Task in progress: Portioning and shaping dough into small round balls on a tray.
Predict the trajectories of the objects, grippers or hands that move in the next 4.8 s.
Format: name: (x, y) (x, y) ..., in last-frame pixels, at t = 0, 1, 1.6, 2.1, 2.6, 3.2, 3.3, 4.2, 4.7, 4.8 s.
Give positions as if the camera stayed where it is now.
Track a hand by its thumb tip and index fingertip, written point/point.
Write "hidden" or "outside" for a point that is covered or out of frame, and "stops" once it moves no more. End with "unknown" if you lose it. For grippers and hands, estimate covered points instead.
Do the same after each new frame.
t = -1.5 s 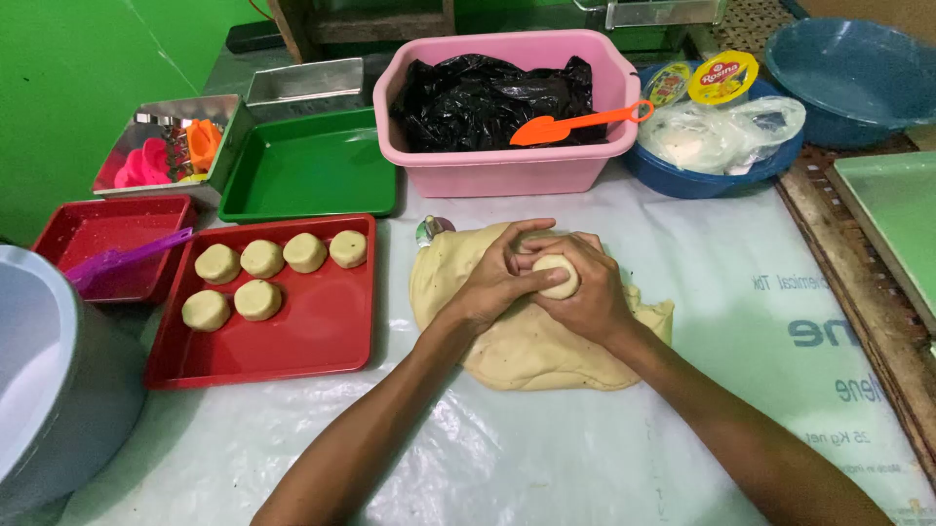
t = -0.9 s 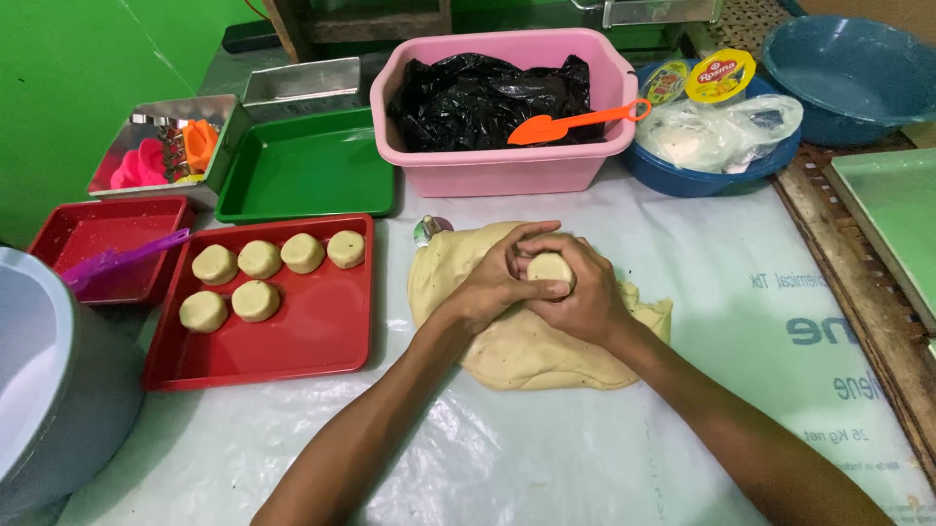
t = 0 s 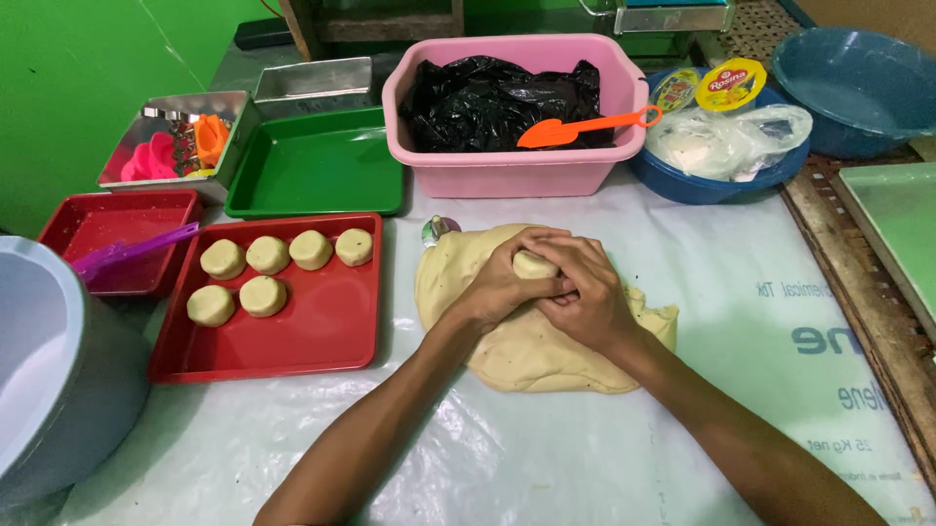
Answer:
round dough ball: (534, 264) (533, 265) (533, 263) (536, 263) (529, 276) (558, 276) (558, 277) (549, 257) (563, 246) (565, 243)
left hand: (572, 289)/(567, 231) (571, 291)/(568, 230) (568, 288)/(562, 227) (569, 289)/(561, 228) (535, 236)/(546, 215) (568, 274)/(560, 217) (566, 273)/(555, 218) (590, 300)/(583, 235) (559, 248)/(569, 230) (560, 243)/(571, 231)
right hand: (538, 275)/(532, 248) (534, 276)/(528, 248) (539, 274)/(531, 249) (525, 291)/(526, 242) (511, 296)/(528, 253) (530, 283)/(541, 263) (528, 285)/(543, 263) (535, 274)/(547, 233) (559, 251)/(581, 207) (563, 243)/(563, 213)

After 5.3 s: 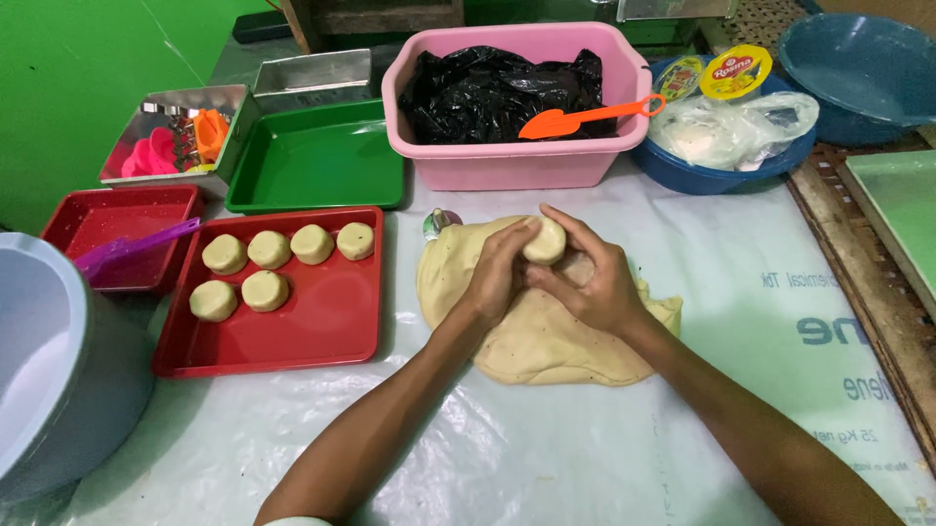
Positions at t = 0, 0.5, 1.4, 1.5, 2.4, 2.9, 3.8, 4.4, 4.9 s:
round dough ball: (544, 241) (552, 254) (552, 260) (553, 264) (570, 269) (544, 251) (536, 258) (539, 264) (533, 256)
left hand: (531, 222)/(546, 224) (577, 278)/(572, 223) (576, 265)/(565, 216) (575, 267)/(564, 215) (574, 260)/(568, 218) (583, 270)/(580, 230) (580, 280)/(576, 260) (576, 290)/(575, 266) (566, 271)/(563, 250)
right hand: (527, 279)/(541, 208) (534, 280)/(539, 221) (528, 286)/(541, 235) (527, 285)/(531, 237) (541, 275)/(548, 255) (539, 272)/(554, 232) (542, 273)/(530, 242) (531, 273)/(524, 249) (521, 282)/(530, 236)

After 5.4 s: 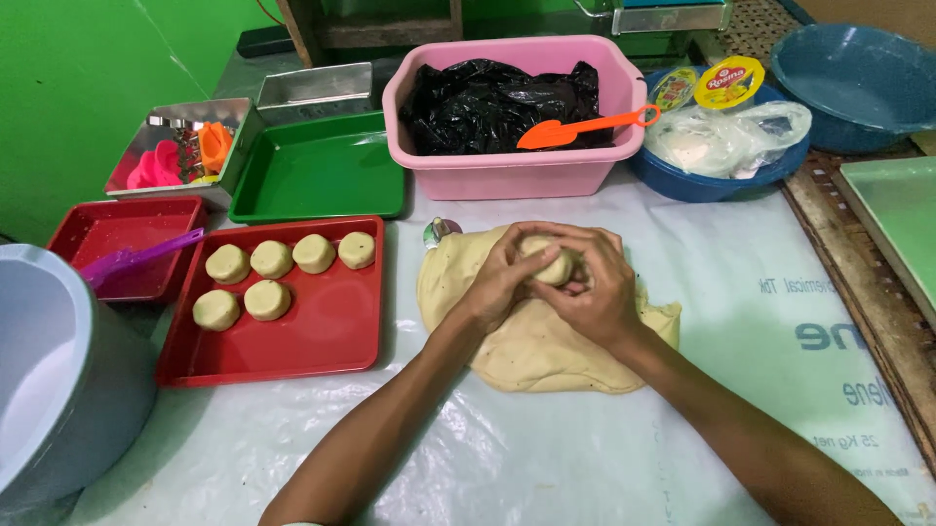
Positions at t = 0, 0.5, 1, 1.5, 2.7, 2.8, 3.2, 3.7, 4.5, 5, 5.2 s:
round dough ball: (550, 263) (562, 275) (564, 274) (553, 263) (538, 261) (536, 258) (574, 275) (549, 276) (324, 297) stops
left hand: (557, 252)/(555, 225) (565, 273)/(554, 213) (577, 293)/(568, 217) (581, 283)/(577, 232) (560, 286)/(556, 263) (549, 276)/(550, 259) (519, 246)/(551, 244) (453, 245)/(510, 246) (489, 249)/(537, 255) (474, 255)/(525, 255) (481, 255)/(530, 258)
right hand: (531, 268)/(552, 246) (537, 279)/(548, 260) (533, 279)/(546, 264) (541, 277)/(546, 242) (515, 293)/(509, 248) (508, 298)/(501, 246) (534, 327)/(505, 215) (489, 318)/(487, 222) (272, 337)/(263, 305) (271, 331)/(283, 300) (273, 336)/(281, 296)

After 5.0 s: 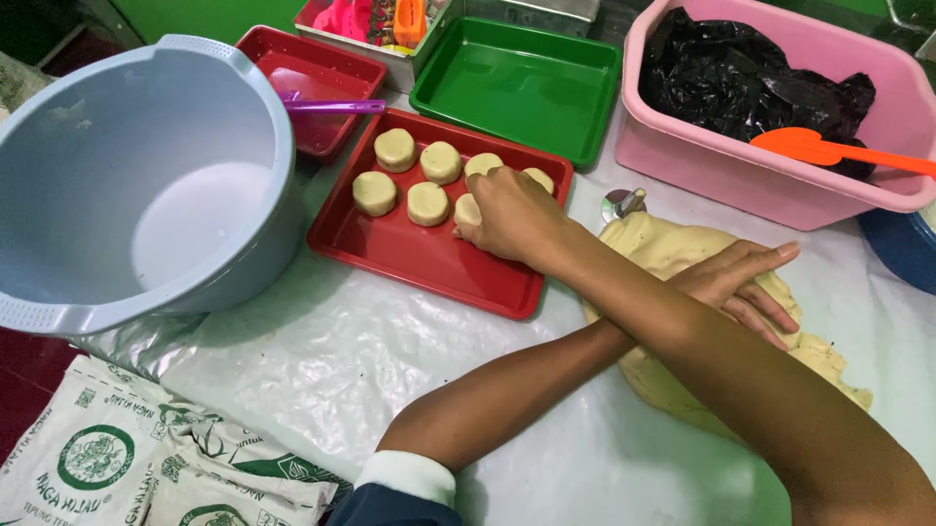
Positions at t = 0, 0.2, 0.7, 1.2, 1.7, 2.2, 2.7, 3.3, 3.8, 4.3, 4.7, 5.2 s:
round dough ball: (469, 212) (470, 213) (483, 194) stops
torn dough portion: hidden hidden hidden hidden hidden outside outside outside (878, 291) (863, 277) (882, 291) (896, 303)
left hand: (781, 251)/(786, 269) (786, 254)/(788, 275) (821, 261)/(817, 252) (934, 317)/outside outside outside outside outside outside (927, 270)/(931, 276) outside outside
right hand: (462, 231)/(484, 205) (465, 238)/(483, 199) (833, 251)/(834, 207) (874, 326)/(888, 300) (930, 336)/(935, 354) outside outside outside outside outside outside (923, 366)/(933, 356)

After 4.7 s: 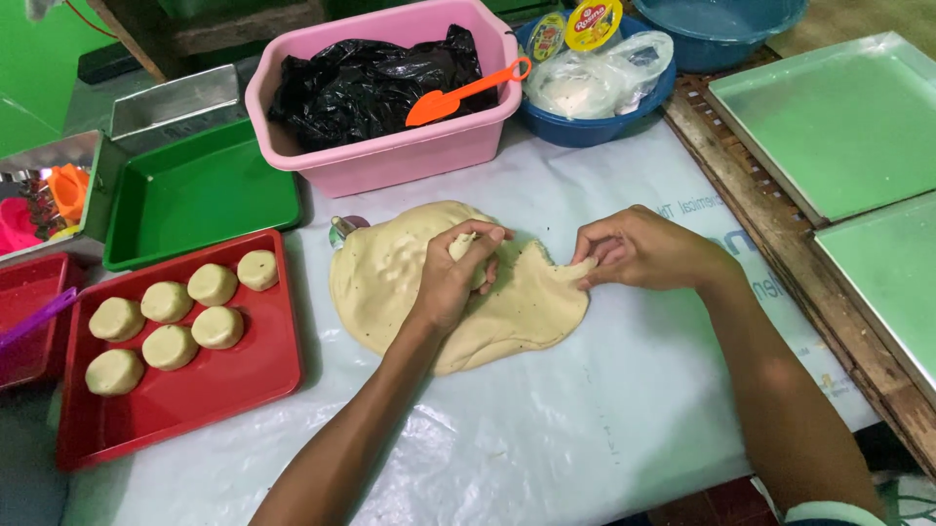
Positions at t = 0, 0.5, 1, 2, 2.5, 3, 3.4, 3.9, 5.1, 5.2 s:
torn dough portion: (467, 248) (483, 248) (485, 248) (496, 257) (496, 258) (484, 256) (448, 251) (478, 255) hidden hidden
small dough scrap: hidden hidden (535, 233) (538, 230) (576, 193) (524, 221) (504, 245) hidden hidden hidden
left hand: (500, 232)/(510, 232) (523, 247)/(523, 232) (517, 240)/(517, 226) (525, 263)/(526, 266) (522, 259)/(521, 264) (506, 248)/(487, 239) (473, 223)/(481, 221) (506, 241)/(514, 214) (368, 193)/(486, 220) (386, 184)/(462, 238)
right hand: (587, 291)/(585, 275) (535, 276)/(535, 266) (528, 241)/(535, 227) (517, 253)/(521, 213) (564, 198)/(559, 198) (554, 235)/(531, 211) (520, 258)/(512, 229) (517, 250)/(522, 221) (436, 212)/(441, 215) (441, 192)/(466, 229)

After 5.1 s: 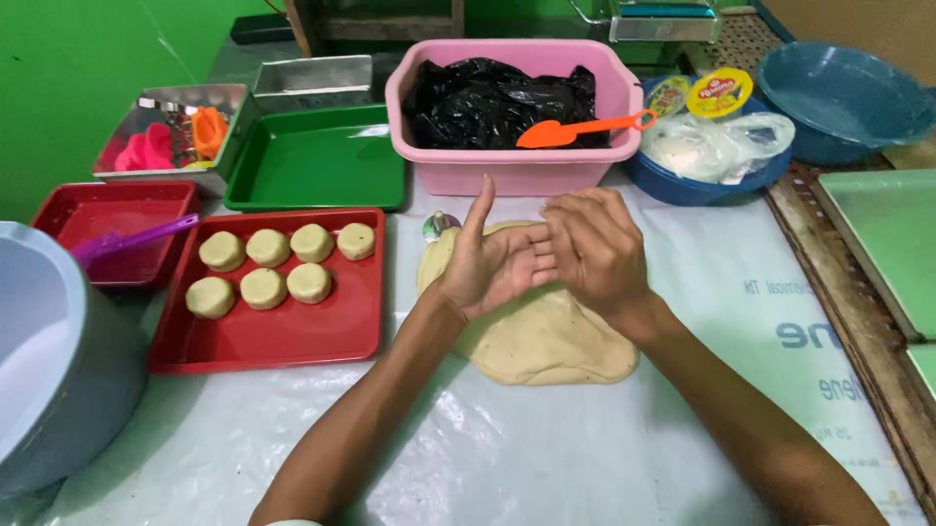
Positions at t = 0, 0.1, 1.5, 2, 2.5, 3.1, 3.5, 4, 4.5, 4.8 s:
torn dough portion: hidden hidden (524, 254) (505, 247) (516, 247) (539, 255) (555, 260) (509, 258) (504, 249) (507, 249)
left hand: (485, 185)/(580, 237) (502, 181)/(552, 248) (562, 233)/(567, 218) (524, 205)/(525, 243) (506, 192)/(534, 225) (470, 189)/(554, 240) (488, 203)/(555, 218) (538, 244)/(547, 226) (540, 231)/(528, 261) (544, 230)/(526, 268)
right hand: (548, 216)/(547, 221) (555, 199)/(564, 239) (556, 212)/(555, 206) (528, 240)/(530, 223) (512, 269)/(514, 222) (560, 213)/(565, 266) (555, 223)/(536, 254) (513, 276)/(514, 202) (582, 262)/(576, 237) (593, 270)/(592, 260)

